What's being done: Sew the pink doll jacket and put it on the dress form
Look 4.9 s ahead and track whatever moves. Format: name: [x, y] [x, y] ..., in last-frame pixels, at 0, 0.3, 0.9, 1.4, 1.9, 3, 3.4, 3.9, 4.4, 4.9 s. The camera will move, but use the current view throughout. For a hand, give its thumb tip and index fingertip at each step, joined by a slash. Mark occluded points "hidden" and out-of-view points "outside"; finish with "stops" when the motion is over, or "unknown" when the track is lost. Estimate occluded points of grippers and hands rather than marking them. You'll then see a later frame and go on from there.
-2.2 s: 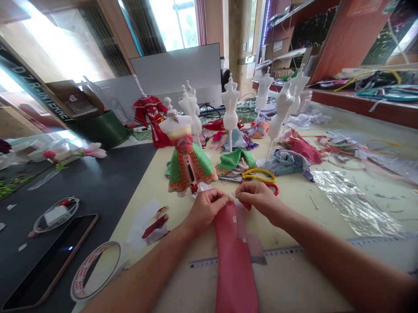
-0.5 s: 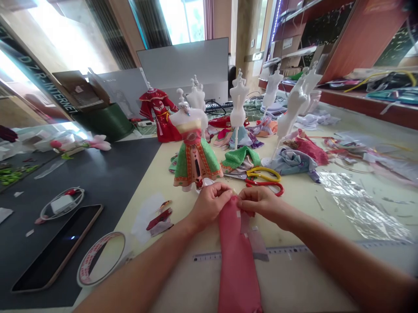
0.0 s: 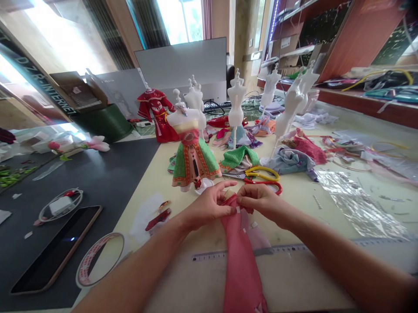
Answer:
left hand: [240, 209]/[239, 183] [239, 207]/[237, 203] [240, 207]/[235, 210] [241, 204]/[226, 207] [240, 205]/[231, 207] [239, 203]/[230, 205] [238, 197]/[230, 205] [241, 200]/[235, 207] [242, 198]/[233, 208] [239, 197]/[236, 202]
right hand: [238, 202]/[239, 207] [239, 200]/[239, 203] [240, 193]/[239, 195] [242, 205]/[236, 207] [240, 204]/[238, 207] [241, 202]/[240, 208] [239, 201]/[238, 208] [241, 201]/[240, 208] [243, 201]/[240, 208] [238, 201]/[238, 206]

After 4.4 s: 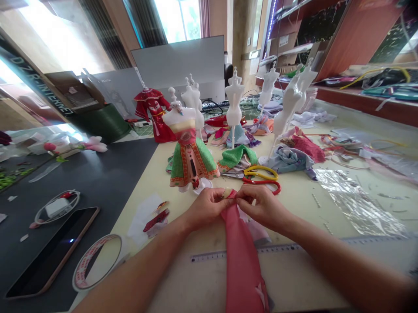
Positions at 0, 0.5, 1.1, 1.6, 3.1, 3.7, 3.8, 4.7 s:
left hand: [240, 198]/[232, 208] [238, 197]/[234, 202] [237, 196]/[229, 202] [234, 196]/[225, 203] [229, 191]/[227, 184] [231, 195]/[235, 195] [230, 195]/[235, 196] [228, 194]/[231, 201]

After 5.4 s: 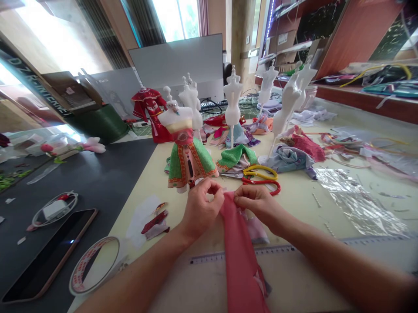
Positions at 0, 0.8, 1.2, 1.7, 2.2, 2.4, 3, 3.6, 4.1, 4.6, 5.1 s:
pink fabric doll jacket: [241, 252] [241, 253] [241, 252] [242, 258] [240, 253] [240, 254] [240, 254] [239, 248] [239, 247] [239, 246] [238, 244]
left hand: [221, 190]/[222, 194] [237, 208]/[244, 208] [228, 201]/[234, 203] [274, 290]/[259, 278] [226, 185]/[228, 184] [229, 190]/[229, 191] [226, 192]/[224, 182] [221, 195]/[224, 184] [221, 196]/[227, 183] [220, 194]/[225, 183] [220, 193]/[225, 182]
right hand: [236, 201]/[238, 207] [234, 202]/[235, 207] [237, 204]/[238, 210] [237, 205]/[239, 209] [237, 207]/[240, 211] [236, 206]/[235, 210] [232, 211]/[230, 202] [242, 218]/[233, 204] [246, 218]/[239, 218] [243, 217]/[233, 217] [241, 216]/[234, 220]

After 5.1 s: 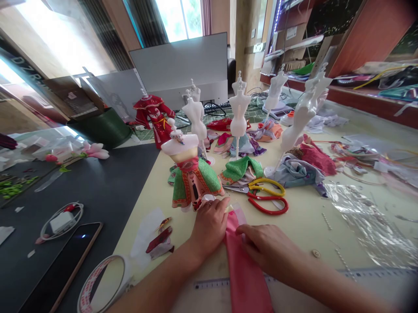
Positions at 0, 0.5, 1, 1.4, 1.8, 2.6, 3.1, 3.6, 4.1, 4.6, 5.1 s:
left hand: [225, 210]/[231, 199] [225, 209]/[230, 197] [225, 207]/[231, 197] [226, 207]/[230, 204] [228, 207]/[230, 211] [230, 214]/[232, 211] [229, 215]/[230, 213] [233, 219]/[231, 213] stops
right hand: [247, 239]/[240, 241] [247, 239]/[238, 240] [247, 240]/[240, 242] [247, 239]/[243, 245] [247, 241]/[245, 246] [249, 240]/[247, 248] [258, 226]/[251, 231] [253, 226]/[255, 230] [251, 221]/[255, 225] [249, 219]/[250, 224] [248, 220]/[246, 219]

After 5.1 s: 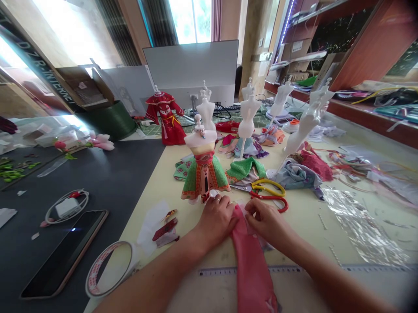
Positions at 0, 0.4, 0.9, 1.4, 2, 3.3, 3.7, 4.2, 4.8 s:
right hand: [251, 216]/[249, 215] [250, 216]/[247, 205] [249, 218]/[248, 208] [249, 219]/[248, 213] [250, 218]/[243, 212] [249, 219]/[238, 205] [247, 217]/[237, 204] [247, 217]/[237, 206] [247, 217]/[239, 209]

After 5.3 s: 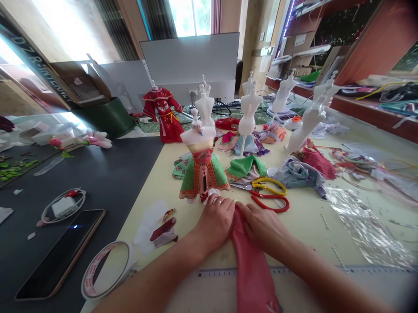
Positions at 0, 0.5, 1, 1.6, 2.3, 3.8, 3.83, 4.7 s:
pink fabric doll jacket: [251, 263] [251, 263] [252, 262] [252, 263] [252, 263] [252, 272] stops
left hand: [232, 211]/[234, 211] [233, 211]/[236, 208] [234, 211]/[236, 208] [235, 211]/[237, 206] [237, 211]/[236, 207] [238, 216]/[237, 205] [238, 216]/[237, 205] [241, 210]/[235, 206]
right hand: [246, 217]/[238, 207] [245, 216]/[240, 211] [246, 216]/[239, 209] [246, 217]/[238, 206] [250, 217]/[242, 213] [250, 231]/[244, 229] [250, 231]/[244, 229] [250, 232]/[245, 235]

